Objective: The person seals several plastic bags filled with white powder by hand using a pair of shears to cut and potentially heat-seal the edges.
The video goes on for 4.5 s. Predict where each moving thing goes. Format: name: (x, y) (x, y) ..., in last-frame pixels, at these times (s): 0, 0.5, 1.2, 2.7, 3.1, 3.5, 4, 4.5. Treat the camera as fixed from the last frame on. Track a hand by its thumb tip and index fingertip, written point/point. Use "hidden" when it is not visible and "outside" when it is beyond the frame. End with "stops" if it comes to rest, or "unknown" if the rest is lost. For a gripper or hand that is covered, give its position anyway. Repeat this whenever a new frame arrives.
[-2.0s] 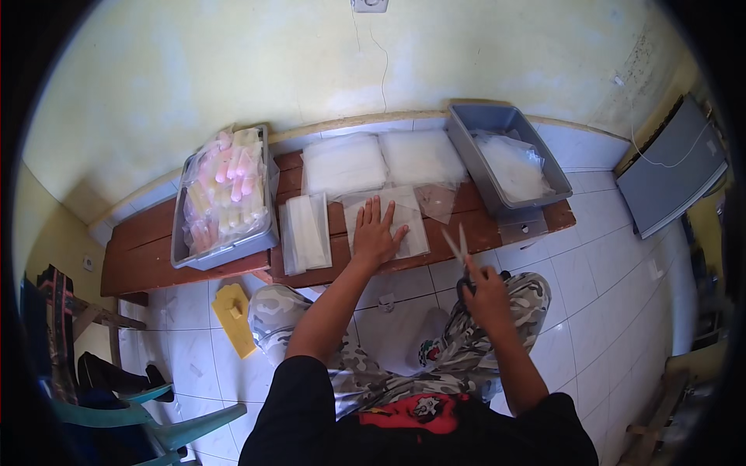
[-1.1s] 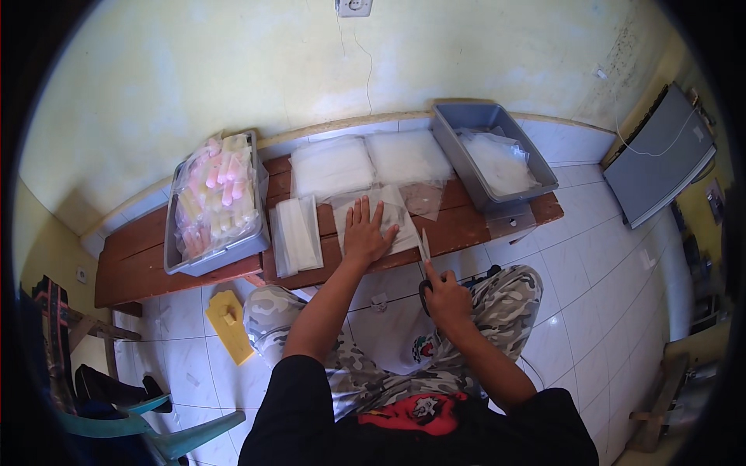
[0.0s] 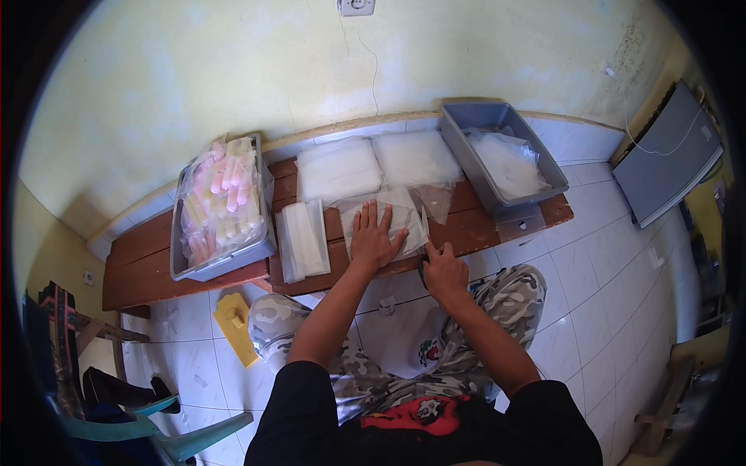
black-handled metal scissors: (427, 243) (421, 221) (417, 209) (434, 227) stops
clear plastic bag: (382, 225) (379, 224) (377, 224) (380, 228) (380, 236) (384, 232) (370, 219) (357, 217)
left hand: (404, 230)/(387, 204) (405, 231)/(388, 204) (404, 232)/(389, 205) (380, 223)/(371, 201) (368, 219)/(364, 198) (370, 220)/(365, 203) (345, 197)/(339, 199) (329, 212)/(314, 200)
right hand: (424, 264)/(428, 238) (421, 242)/(422, 218) (415, 232)/(418, 207) (436, 246)/(438, 222) (437, 238)/(437, 222) (436, 231)/(435, 219) (400, 213)/(414, 187) (386, 218)/(396, 198)

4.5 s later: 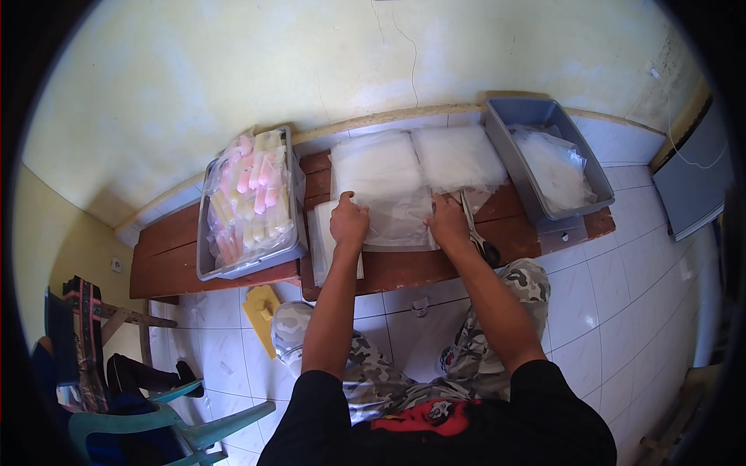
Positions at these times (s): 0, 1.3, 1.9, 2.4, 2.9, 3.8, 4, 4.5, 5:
clear plastic bag: (394, 218) (400, 210) (393, 202) (380, 178) (374, 176) (376, 170) stops
stack of clear plastic bags: (328, 245) (328, 245) (328, 245) (328, 245) (328, 245) (343, 227) (359, 229) (367, 235) (366, 237)
left hand: (365, 209)/(350, 196) (422, 216)/(420, 197) (386, 215)/(383, 199) (373, 193)/(369, 176) (374, 204)/(368, 190) (364, 240)/(346, 213) (387, 239)/(375, 216) (393, 239)/(388, 228) (376, 250)/(361, 239)
right hand: (425, 219)/(436, 198) (447, 180)/(453, 165) (408, 220)/(408, 206) (395, 213)/(391, 192) (399, 201)/(392, 179) (386, 229)/(392, 210) (390, 216)/(396, 211) (396, 226)/(408, 213) (386, 231)/(397, 208)

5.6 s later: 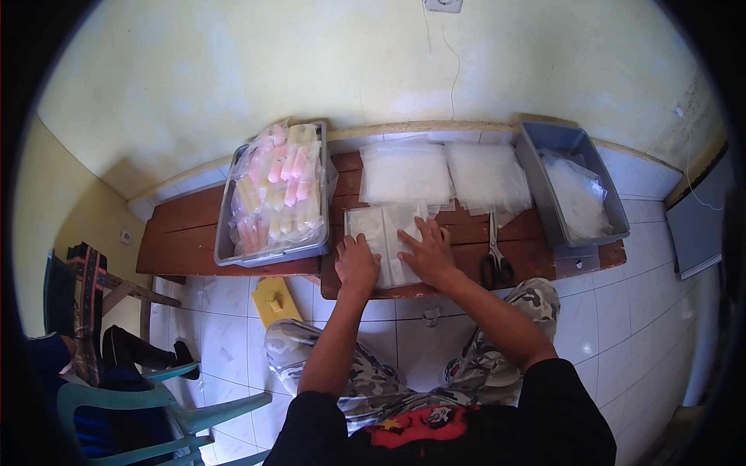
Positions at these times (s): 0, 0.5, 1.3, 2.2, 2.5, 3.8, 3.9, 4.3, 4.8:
stack of clear plastic bags: (386, 245) (384, 244) (384, 243) (384, 243) (384, 243) (384, 243) (384, 243) (378, 242) (366, 242)
clear plastic bag: hidden hidden (389, 244) (391, 243) (388, 239) (415, 240) (425, 237) (454, 230) (451, 240)
left hand: (375, 257)/(361, 241) (356, 258)/(354, 240) (393, 258)/(382, 234) (402, 255)/(402, 238) (395, 249)/(395, 235) (388, 250)/(368, 227) (379, 248)/(362, 226) (406, 248)/(397, 222) (406, 263)/(400, 236)
right hand: (402, 256)/(402, 232) (414, 247)/(409, 229) (414, 237)/(423, 231) (416, 237)/(427, 231) (416, 232)/(425, 231) (462, 231)/(468, 230) (472, 229)/(479, 228) (494, 227)/(498, 224) (480, 233)/(486, 221)

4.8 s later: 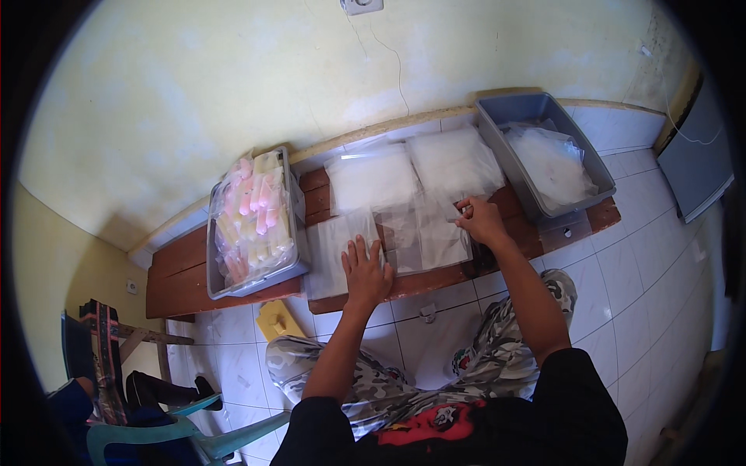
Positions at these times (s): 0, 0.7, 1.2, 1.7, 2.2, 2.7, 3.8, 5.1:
black-handled metal scissors: (478, 255) (478, 255) (478, 255) (478, 255) (463, 245) (471, 296) (460, 295) (455, 264)
left hand: (389, 266)/(377, 241) (397, 254)/(393, 234) (400, 241)/(391, 222) (422, 226)/(409, 205) (423, 224)/(408, 203) unknown
right hand: (457, 222)/(462, 209) (448, 221)/(455, 212) (448, 220)/(456, 218) (455, 226)/(464, 221) (483, 257)/(488, 243) (483, 307)/(489, 278) (466, 306)/(471, 275) (461, 283)/(467, 253)

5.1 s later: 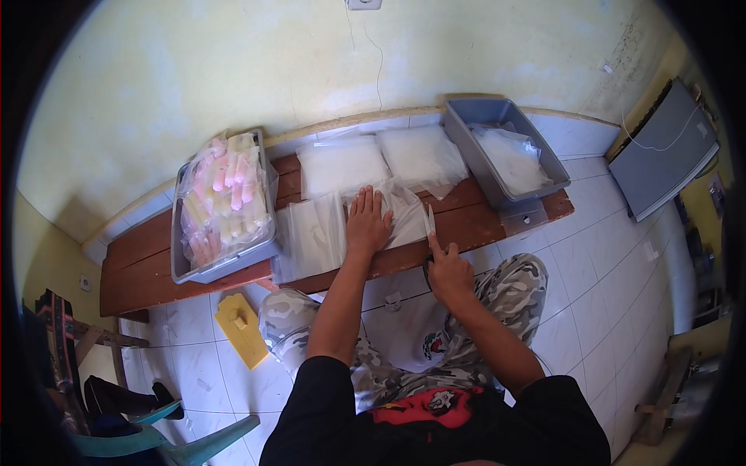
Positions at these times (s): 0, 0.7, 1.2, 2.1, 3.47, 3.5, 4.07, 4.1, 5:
black-handled metal scissors: (432, 239) (427, 224) (426, 216) (433, 181) (448, 211) stops
right hand: (431, 265)/(435, 236) (425, 243)/(430, 225) (424, 241)/(426, 212) (431, 198)/(432, 180) (406, 212)/(411, 202) (405, 210)/(409, 200) (405, 184)/(412, 179) (406, 182)/(413, 177) (397, 199)/(399, 184)

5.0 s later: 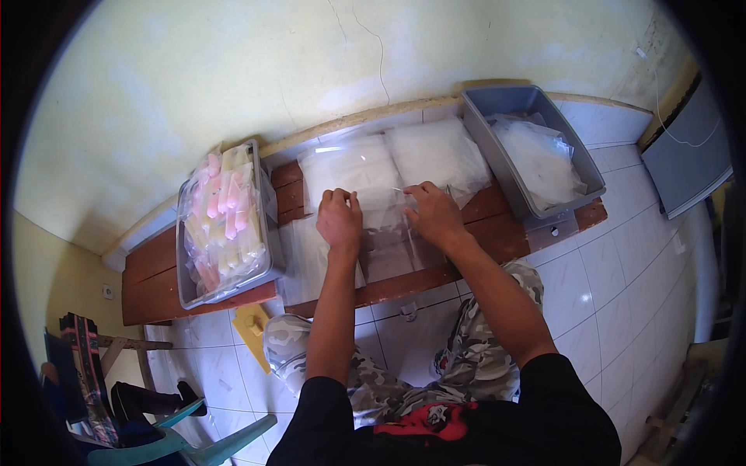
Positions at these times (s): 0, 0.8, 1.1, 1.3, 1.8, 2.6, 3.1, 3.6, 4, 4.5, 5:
stack of clear plastic bags: (314, 257) (314, 257) (314, 257) (314, 257) (314, 257) (314, 257) (314, 257) (314, 257) (317, 253) (331, 254) (342, 249)
clear plastic bag: (387, 231) (386, 234) (397, 234) (399, 238) (405, 237) (432, 163) (433, 159) stops
clear plastic bag: hidden hidden hidden hidden hidden hidden hidden (318, 255) (327, 249) (343, 248) (375, 239)
left hand: (353, 195)/(347, 199) (346, 200)/(338, 187) (374, 227)/(374, 209) (386, 235)/(387, 219) (382, 216)/(374, 203) (399, 152)/(394, 148) (419, 172)/(415, 159) (345, 227)/(348, 215) (329, 260)/(334, 243) (358, 261)/(347, 236) (364, 269)/(343, 231)
right hand: (408, 211)/(410, 192) (376, 222)/(374, 197) (422, 221)/(426, 209) (422, 217)/(421, 213) (410, 207)/(406, 209) (434, 190)/(440, 167) (435, 191)/(439, 171) (373, 223)/(375, 206) (356, 251)/(364, 238) (385, 236)/(391, 232) (426, 219)/(428, 217)

